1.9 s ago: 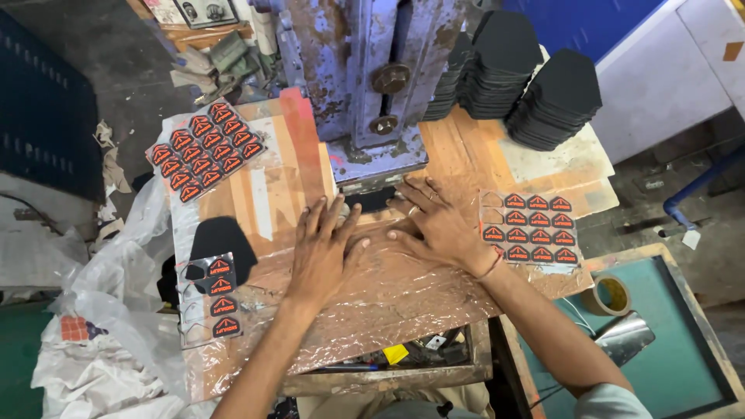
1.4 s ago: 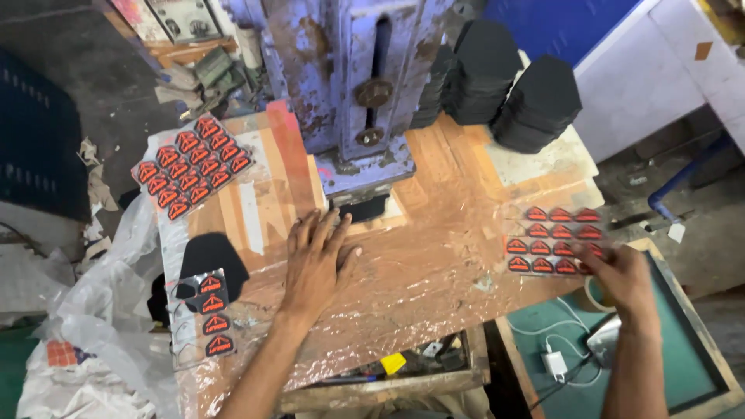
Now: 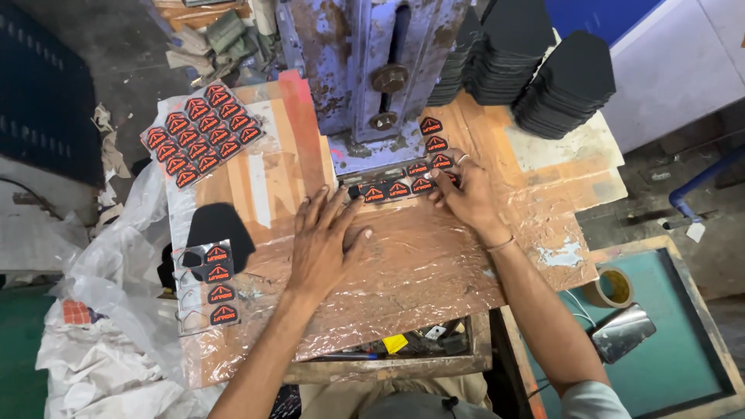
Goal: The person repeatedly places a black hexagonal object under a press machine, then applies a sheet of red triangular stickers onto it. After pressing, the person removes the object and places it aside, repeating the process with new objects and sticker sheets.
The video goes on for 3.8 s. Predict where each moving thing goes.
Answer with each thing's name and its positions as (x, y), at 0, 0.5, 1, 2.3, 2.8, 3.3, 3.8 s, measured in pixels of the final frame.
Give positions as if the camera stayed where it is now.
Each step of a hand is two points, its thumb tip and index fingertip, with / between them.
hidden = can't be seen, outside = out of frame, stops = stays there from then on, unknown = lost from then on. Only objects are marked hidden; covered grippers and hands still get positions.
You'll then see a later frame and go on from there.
clear sheet with a few red stickers: (207, 287) (207, 287) (343, 324) (469, 224) (525, 232) stops
clear sheet with many red stickers: (405, 169) (410, 175) (410, 175) (410, 175) (406, 164) (290, 257) (237, 255)
black hexagonal fabric piece: (219, 236) (219, 236) (324, 270) (164, 248) hidden hidden hidden
black hexagonal fabric piece: (375, 190) (375, 190) (375, 190) (375, 190) (365, 187) (247, 261) (200, 265)
black hexagonal fabric piece: (579, 65) (579, 65) (579, 65) (579, 65) (579, 65) (581, 67) (370, 193)
left hand: (368, 235)/(358, 201) (271, 249)/(227, 228) (329, 293)/(317, 271) (168, 261)/(123, 252) (374, 186)/(362, 162) (248, 267)/(232, 258) (345, 225)/(319, 187)
right hand: (433, 172)/(432, 161) (460, 213)/(461, 200) (368, 295)/(369, 277) (522, 207)/(535, 189) (582, 162)/(614, 131) (601, 118)/(612, 109) (389, 252)/(390, 201)

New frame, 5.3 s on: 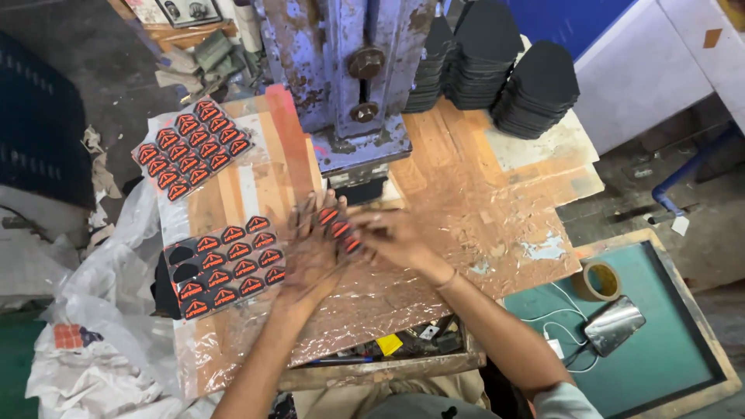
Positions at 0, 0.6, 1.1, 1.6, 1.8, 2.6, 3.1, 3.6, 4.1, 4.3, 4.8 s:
clear sheet with a few red stickers: (319, 247) (330, 200) (328, 203) (328, 200) (325, 199) (325, 199) (325, 199) (325, 199) (344, 207) (345, 208) (245, 280)
clear sheet with many red stickers: (226, 267) (226, 267) (226, 267) (226, 267) (226, 267) (351, 254) (447, 281) (476, 210) (516, 217) stops
black hexagonal fabric piece: (184, 283) (184, 283) (184, 283) (184, 283) (184, 283) (332, 265) (347, 254) hidden hidden hidden hidden
black hexagonal fabric piece: (359, 190) (359, 190) (359, 190) (359, 190) (359, 190) (359, 190) (359, 190) (359, 190) (357, 186) (358, 188) (251, 242)
black hexagonal fabric piece: (545, 73) (545, 73) (545, 73) (545, 73) (545, 73) (545, 73) (545, 73) (545, 73) (545, 73) (546, 75) (452, 177)
left hand: (354, 236)/(341, 199) (353, 235)/(344, 198) (353, 236)/(343, 200) (341, 244)/(331, 211) (235, 266)/(181, 236) (322, 239)/(318, 232) (370, 251)/(364, 245) (212, 253)/(172, 223) (357, 192)/(347, 162) (353, 192)/(344, 166) (257, 275)/(240, 266)
right hand: (359, 229)/(350, 223) (377, 209)/(386, 179) (376, 212)/(377, 192) (384, 220)/(382, 207) (414, 256)/(413, 235) (390, 253)/(375, 233) (471, 290)/(472, 290) (503, 219)/(509, 214) (559, 184)/(588, 154) (551, 118)/(576, 79) (501, 225)/(486, 208)

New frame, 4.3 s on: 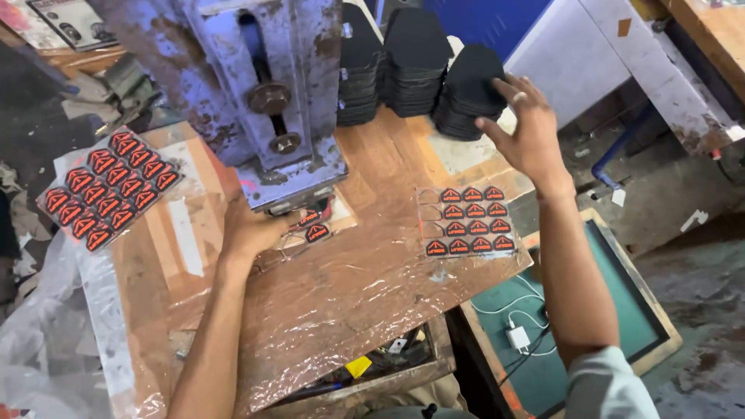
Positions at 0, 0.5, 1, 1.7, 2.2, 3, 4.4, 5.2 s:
clear sheet with a few red stickers: (291, 236) (187, 332) (147, 351) (147, 351) (147, 351) (147, 351) (290, 326) (414, 256)
clear sheet with many red stickers: (467, 222) (467, 222) (467, 222) (461, 224) (379, 229) (345, 167) (341, 177) (341, 177)
black hexagonal fabric piece: (303, 213) (191, 288) (159, 301) (159, 301) (159, 301) (159, 301) (264, 284) (246, 306)
black hexagonal fabric piece: (476, 79) (398, 190) (300, 217) stops
left hand: (299, 217)/(286, 191) (203, 322)/(184, 313) (297, 247)/(272, 213) (298, 254)/(286, 222) (300, 257)/(286, 222) (303, 259)/(280, 220) (280, 300)/(278, 283) (232, 308)/(208, 272)
right hand: (486, 122)/(504, 82) (452, 234)/(436, 217) (331, 259)/(321, 210) (418, 236)/(436, 208) (432, 246)/(426, 236) (360, 176)/(356, 166) (296, 325)/(290, 294) (437, 240)/(432, 240)

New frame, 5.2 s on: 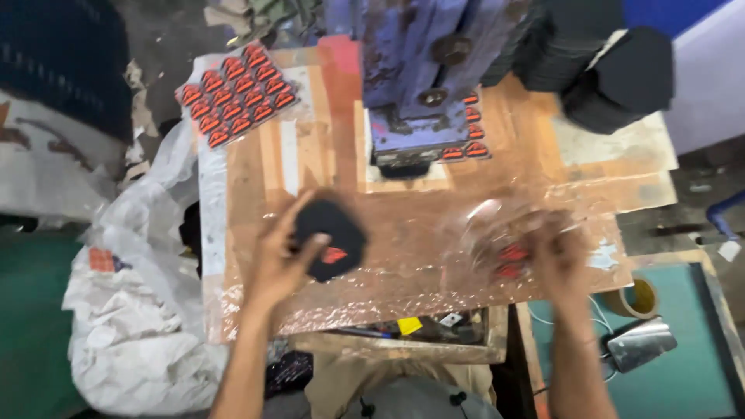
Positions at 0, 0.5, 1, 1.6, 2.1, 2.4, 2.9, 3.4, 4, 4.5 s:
clear sheet with a few red stickers: (503, 241) (509, 211) (557, 225) (557, 225) (557, 225) (557, 225) (580, 232) (365, 177) (370, 154) (368, 155)
clear sheet with many red stickers: (463, 134) (463, 134) (476, 129) (264, 217) stops
black hexagonal fabric piece: (328, 239) (187, 198) hidden hidden hidden hidden hidden hidden hidden hidden
black hexagonal fabric piece: (403, 169) (403, 169) (417, 164) (225, 242) stops
black hexagonal fabric piece: (634, 70) (634, 70) (634, 70) (423, 216) (408, 164) (415, 164) (421, 162) stops
left hand: (316, 237)/(302, 196) (207, 215)/(165, 193) (413, 160)/(407, 132) (258, 256)/(214, 201) (398, 202)/(387, 160) (400, 207)/(389, 167) (397, 212)/(387, 172) (394, 215)/(393, 179) (399, 215)/(387, 169) (399, 218)/(384, 170)
right hand: (534, 232)/(528, 231) (565, 210)/(574, 189) (653, 170)/(692, 145) (432, 289)/(448, 235) (425, 211)/(429, 163) (430, 208)/(434, 172) (629, 256)/(626, 247) (413, 184)/(407, 167) (420, 177)/(425, 166) (421, 180)/(422, 167)

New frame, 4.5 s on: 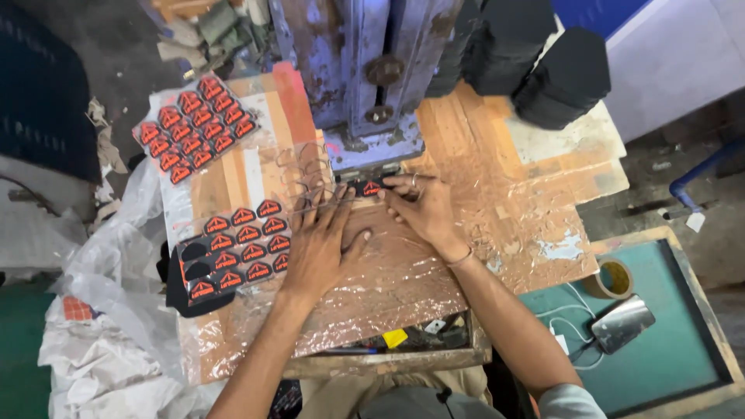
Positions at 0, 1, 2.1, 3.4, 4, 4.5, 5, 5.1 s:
clear sheet with a few red stickers: (332, 178) (331, 173) (331, 173) (213, 240) (199, 250) stops
clear sheet with many red stickers: (235, 253) (340, 257) (511, 216) (523, 210) (523, 210) (523, 210) (490, 225) (379, 221)
black hexagonal fabric piece: (197, 280) (307, 278) (132, 286) hidden hidden hidden hidden hidden
black hexagonal fabric piece: (368, 186) (368, 186) (368, 186) (228, 223) (216, 230) stops
black hexagonal fabric piece: (576, 64) (576, 64) (576, 64) (523, 122) (370, 175) stops
left hand: (367, 235)/(347, 191) (322, 295)/(293, 256) (147, 283)/(86, 270) (236, 269)/(231, 250) (362, 213)/(349, 176) (358, 216)/(347, 184) (356, 224)/(345, 187) (352, 233)/(346, 196)
right hand: (385, 195)/(384, 182) (375, 282)/(366, 231) (543, 219)/(549, 207) (538, 182)/(538, 177) (387, 223)/(391, 173) (437, 211)/(458, 184) (529, 225)/(524, 217) (438, 220)/(432, 199)

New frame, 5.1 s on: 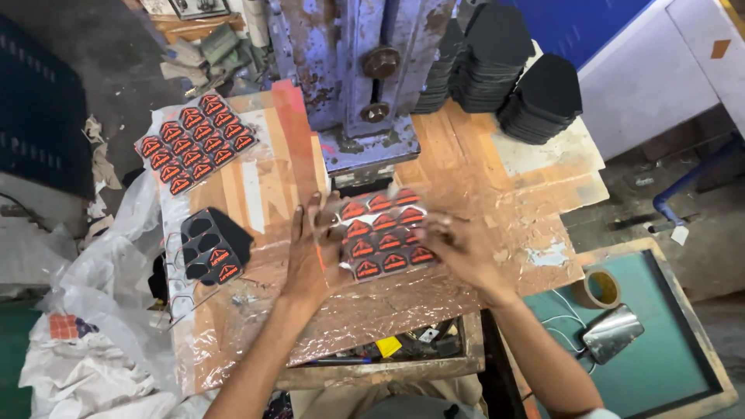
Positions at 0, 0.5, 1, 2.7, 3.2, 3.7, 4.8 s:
clear sheet with a few red stickers: (199, 263) (199, 263) (199, 263) hidden hidden hidden (331, 309)
clear sheet with many red stickers: (375, 236) (381, 213) (383, 212) (399, 213) stops
black hexagonal fabric piece: (216, 243) (216, 243) (216, 243) hidden hidden hidden (335, 275)
right hand: (432, 235)/(426, 215) (420, 209)/(424, 176) (419, 208)/(424, 178) (445, 279)/(445, 268) (443, 281)/(442, 271) (456, 283)/(454, 272) (351, 279)/(354, 269)

